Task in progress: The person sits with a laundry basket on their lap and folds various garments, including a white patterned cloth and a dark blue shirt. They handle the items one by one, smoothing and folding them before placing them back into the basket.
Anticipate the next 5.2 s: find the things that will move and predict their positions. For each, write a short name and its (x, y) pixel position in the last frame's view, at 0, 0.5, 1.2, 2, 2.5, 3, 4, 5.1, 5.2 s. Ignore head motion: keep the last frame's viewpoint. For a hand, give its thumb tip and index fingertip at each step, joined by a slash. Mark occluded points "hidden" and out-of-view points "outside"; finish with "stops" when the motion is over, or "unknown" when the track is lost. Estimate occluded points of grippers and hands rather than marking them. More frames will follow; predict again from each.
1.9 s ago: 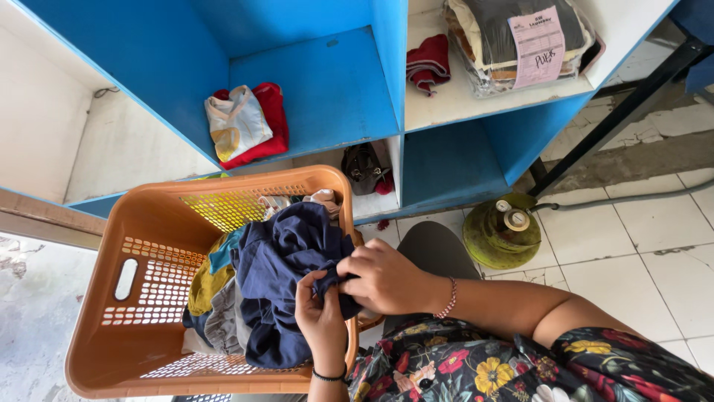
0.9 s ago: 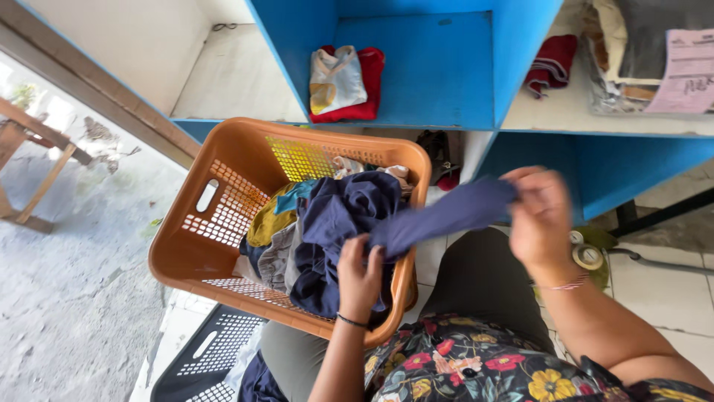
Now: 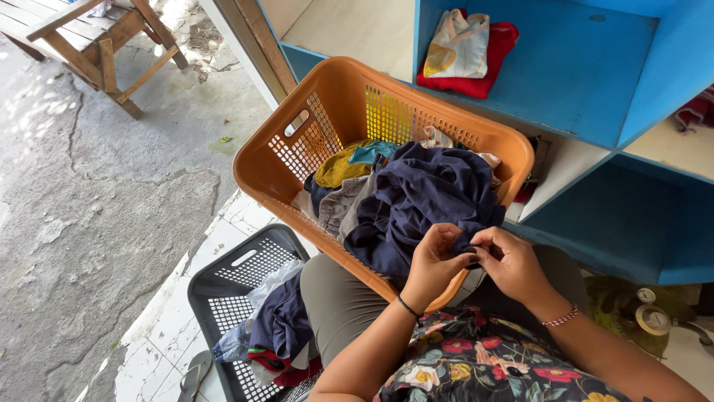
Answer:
dark blue shirt: (427, 203) (431, 203) (428, 211) (430, 206) (431, 206) (440, 207) stops
left hand: (473, 256)/(463, 235) (454, 238)/(458, 243) (455, 243)/(464, 240) (461, 253)/(470, 241) (463, 246)/(476, 235) (483, 264)/(480, 233) (502, 274)/(511, 247) (492, 271)/(488, 237) (491, 269)/(488, 238)
right hand: (476, 251)/(477, 243) (476, 260)/(485, 251) (476, 270)/(481, 248) (498, 267)/(496, 251) (507, 262)/(502, 248) (523, 253)/(516, 241) (508, 264)/(510, 245) (542, 243)/(531, 236) (547, 246)/(539, 240)

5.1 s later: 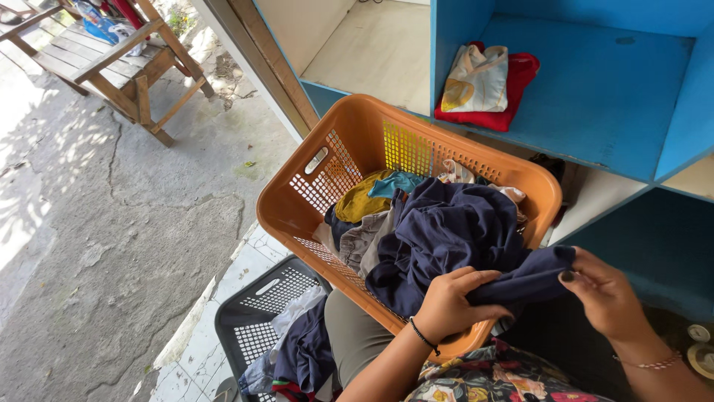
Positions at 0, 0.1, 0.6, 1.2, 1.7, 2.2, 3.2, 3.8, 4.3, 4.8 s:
dark blue shirt: (452, 240) (451, 239) (453, 242) (456, 233) (460, 228) (460, 220) (458, 220) (484, 234) (454, 232) (468, 235)
left hand: (503, 312)/(496, 277) (501, 310)/(497, 277) (502, 306)/(504, 280) (497, 314)/(502, 290) (478, 301)/(481, 284) (444, 264)/(443, 254) (446, 260)/(442, 229) (483, 275)/(483, 235) (444, 265)/(433, 221) (451, 297)/(451, 251)
right hand: (555, 280)/(544, 273) (560, 285)/(551, 278) (557, 283)/(567, 284) (537, 304)/(537, 291) (580, 279)/(596, 269) (629, 275)/(643, 268) (489, 286)/(502, 252) (680, 223)/(668, 230) (512, 269)/(536, 229) (540, 241)/(540, 230)

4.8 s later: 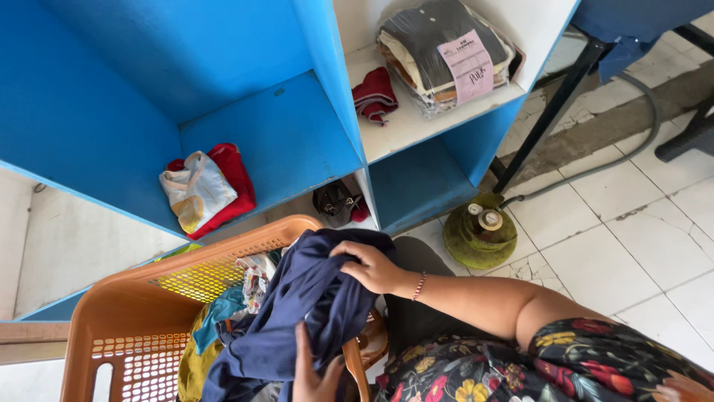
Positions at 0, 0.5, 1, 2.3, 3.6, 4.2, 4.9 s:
dark blue shirt: (299, 307) (262, 315) (269, 309) (287, 329) (310, 326) (310, 334) (301, 349)
left hand: (338, 358)/(306, 323) (324, 349)/(306, 340) (306, 308)/(294, 305) outside (343, 346)/(312, 333) outside/(319, 393) (335, 348)/(327, 348)
right hand: (340, 268)/(333, 261) (279, 267)/(255, 257) (318, 338)/(306, 326) (379, 262)/(369, 265) (347, 310)/(342, 308) (351, 226)/(351, 229) (355, 308)/(348, 301)

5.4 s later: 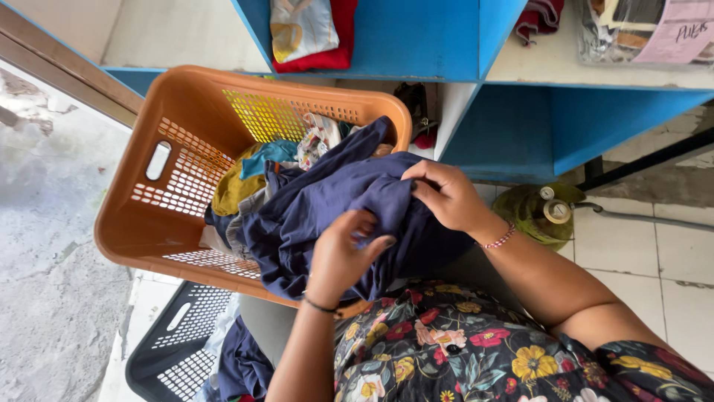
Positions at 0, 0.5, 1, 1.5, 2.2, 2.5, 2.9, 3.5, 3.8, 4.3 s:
dark blue shirt: (340, 218) (358, 213) (344, 226) (356, 246) (364, 230) (359, 230) (359, 225) (356, 228) (357, 221) (351, 226)
left hand: (379, 240)/(365, 222) (357, 204)/(361, 212) (366, 214)/(369, 220) (357, 228)/(353, 229) (356, 235)/(360, 230) (347, 235)/(348, 231) (371, 237)/(371, 234) (356, 231)/(360, 238) (385, 245)/(377, 242) (376, 239)/(370, 233)
right hand: (410, 181)/(406, 177) (396, 226)/(392, 210) (404, 222)/(400, 214) (431, 241)/(438, 232) (390, 238)/(384, 228) (399, 241)/(395, 230) (388, 252)/(380, 229) (393, 266)/(390, 254) (395, 243)/(392, 226) (410, 222)/(411, 218)

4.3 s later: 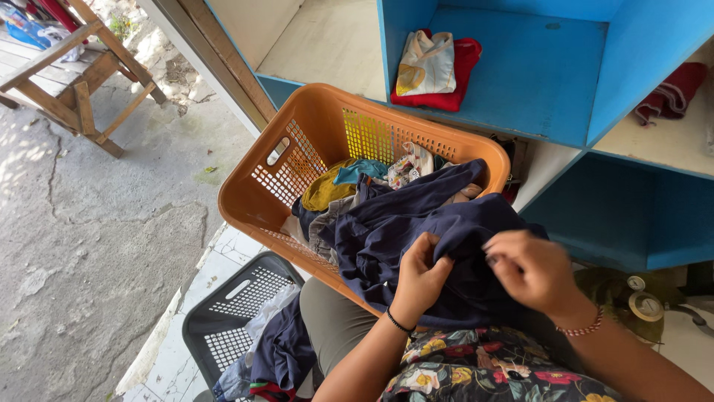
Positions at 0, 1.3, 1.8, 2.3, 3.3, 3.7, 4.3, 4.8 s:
dark blue shirt: (435, 240) (474, 180) (414, 199) (421, 203) (419, 203) (434, 206) (414, 213) (416, 214)
left hand: (454, 259)/(449, 253) (385, 188)/(387, 156) (448, 229)/(450, 229) (445, 240)/(440, 231) (470, 241)/(462, 228) (469, 245)/(450, 215) (464, 257)/(449, 263) (457, 260)/(450, 267)
right hand: (494, 251)/(497, 246) (685, 167)/(677, 160) (482, 218)/(485, 220) (463, 241)/(466, 235) (478, 249)/(483, 243) (598, 220)/(600, 220) (497, 259)/(495, 244) (484, 268)/(479, 249)

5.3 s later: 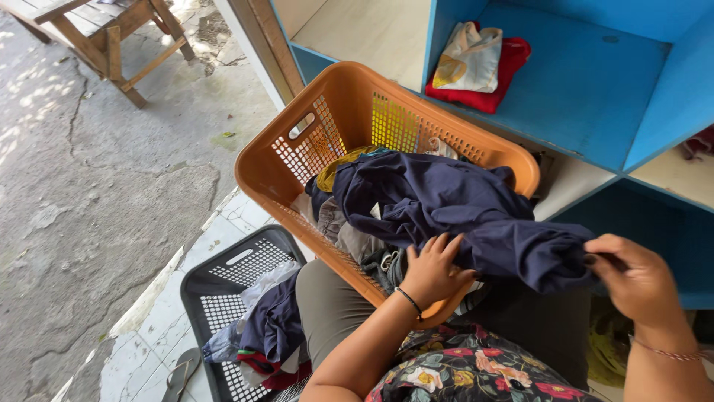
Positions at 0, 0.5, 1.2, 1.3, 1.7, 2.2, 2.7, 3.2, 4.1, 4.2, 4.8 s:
dark blue shirt: (452, 210) (474, 211) (445, 208) (446, 205) (441, 202) (457, 201) (495, 196) (466, 195) (457, 195) (457, 196) (488, 194)
left hand: (475, 274)/(463, 236) (432, 206)/(429, 191) (462, 239)/(462, 247) (474, 243)/(473, 249) (498, 255)/(493, 262) (514, 286)/(512, 238) (446, 187)/(448, 175) (510, 254)/(508, 253) (511, 251)/(509, 247) (514, 253)/(513, 246) (478, 228)/(489, 213)
right hand: (591, 263)/(587, 255) (645, 261)/(648, 258) (514, 267)/(519, 258) (523, 261)/(524, 249) (505, 284)/(500, 270) (571, 281)/(579, 274) outside (551, 265)/(559, 270) (514, 280)/(514, 266) (513, 274)/(516, 263) outside

